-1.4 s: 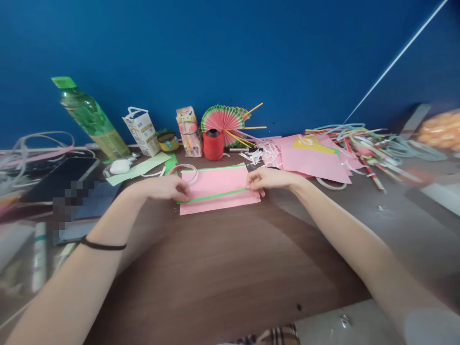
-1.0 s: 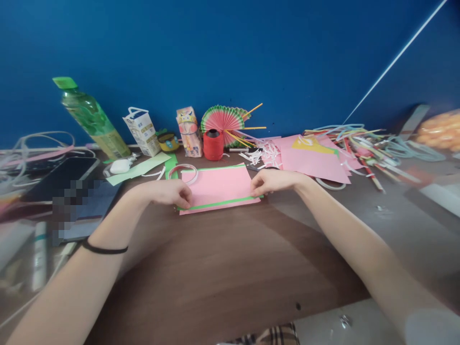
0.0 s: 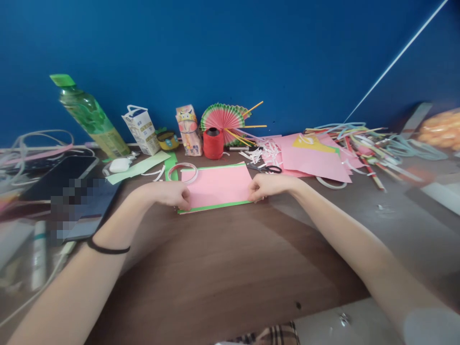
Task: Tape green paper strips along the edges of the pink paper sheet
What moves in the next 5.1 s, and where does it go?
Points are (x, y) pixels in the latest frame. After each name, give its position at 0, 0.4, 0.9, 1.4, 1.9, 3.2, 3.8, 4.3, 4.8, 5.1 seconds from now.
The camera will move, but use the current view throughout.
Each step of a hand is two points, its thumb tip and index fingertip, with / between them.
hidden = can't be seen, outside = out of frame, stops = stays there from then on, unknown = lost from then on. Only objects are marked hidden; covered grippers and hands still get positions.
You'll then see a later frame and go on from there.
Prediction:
thin green paper strip: (218, 206) (219, 206) (219, 206) (218, 206) (218, 206) (218, 207) (218, 206) (218, 206) (218, 206) (229, 205)
left hand: (188, 210)/(182, 211) (188, 210)/(182, 211) (189, 211)/(182, 211) (188, 210)/(182, 210) (189, 211)/(181, 210) (188, 213)/(176, 211) (179, 212)/(172, 216) (181, 214)/(173, 217) (182, 203)/(175, 209) (224, 197)/(233, 191)

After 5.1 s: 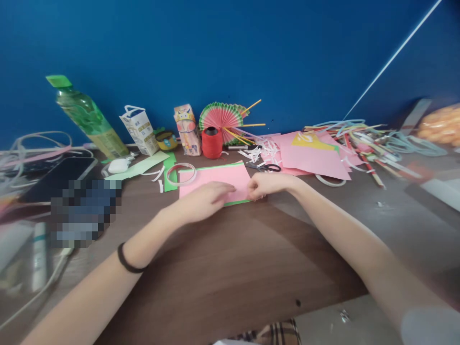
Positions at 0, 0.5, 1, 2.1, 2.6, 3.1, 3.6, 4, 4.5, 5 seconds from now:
thin green paper strip: (229, 204) (239, 201) (237, 202) (248, 201) (249, 200) (216, 209) stops
left hand: (223, 197)/(232, 190) (232, 213)/(241, 193) (233, 214)/(240, 192) unknown
right hand: (252, 199)/(257, 200) (250, 197)/(255, 199) (253, 198)/(257, 199) (251, 199)/(260, 200) (256, 201)/(266, 199) (254, 195)/(264, 196) (262, 193)/(271, 189) (245, 202)/(258, 197) stops

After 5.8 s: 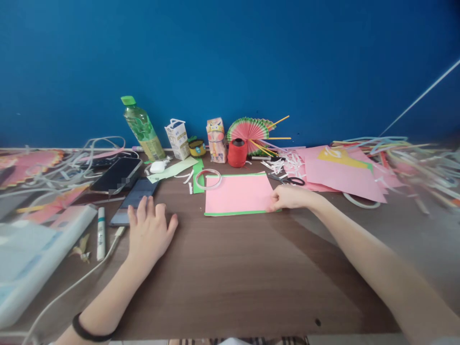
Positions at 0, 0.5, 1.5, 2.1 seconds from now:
left hand: (173, 217)/(164, 213) (162, 210)/(156, 207) (201, 229)/(208, 209) (165, 209)/(159, 206)

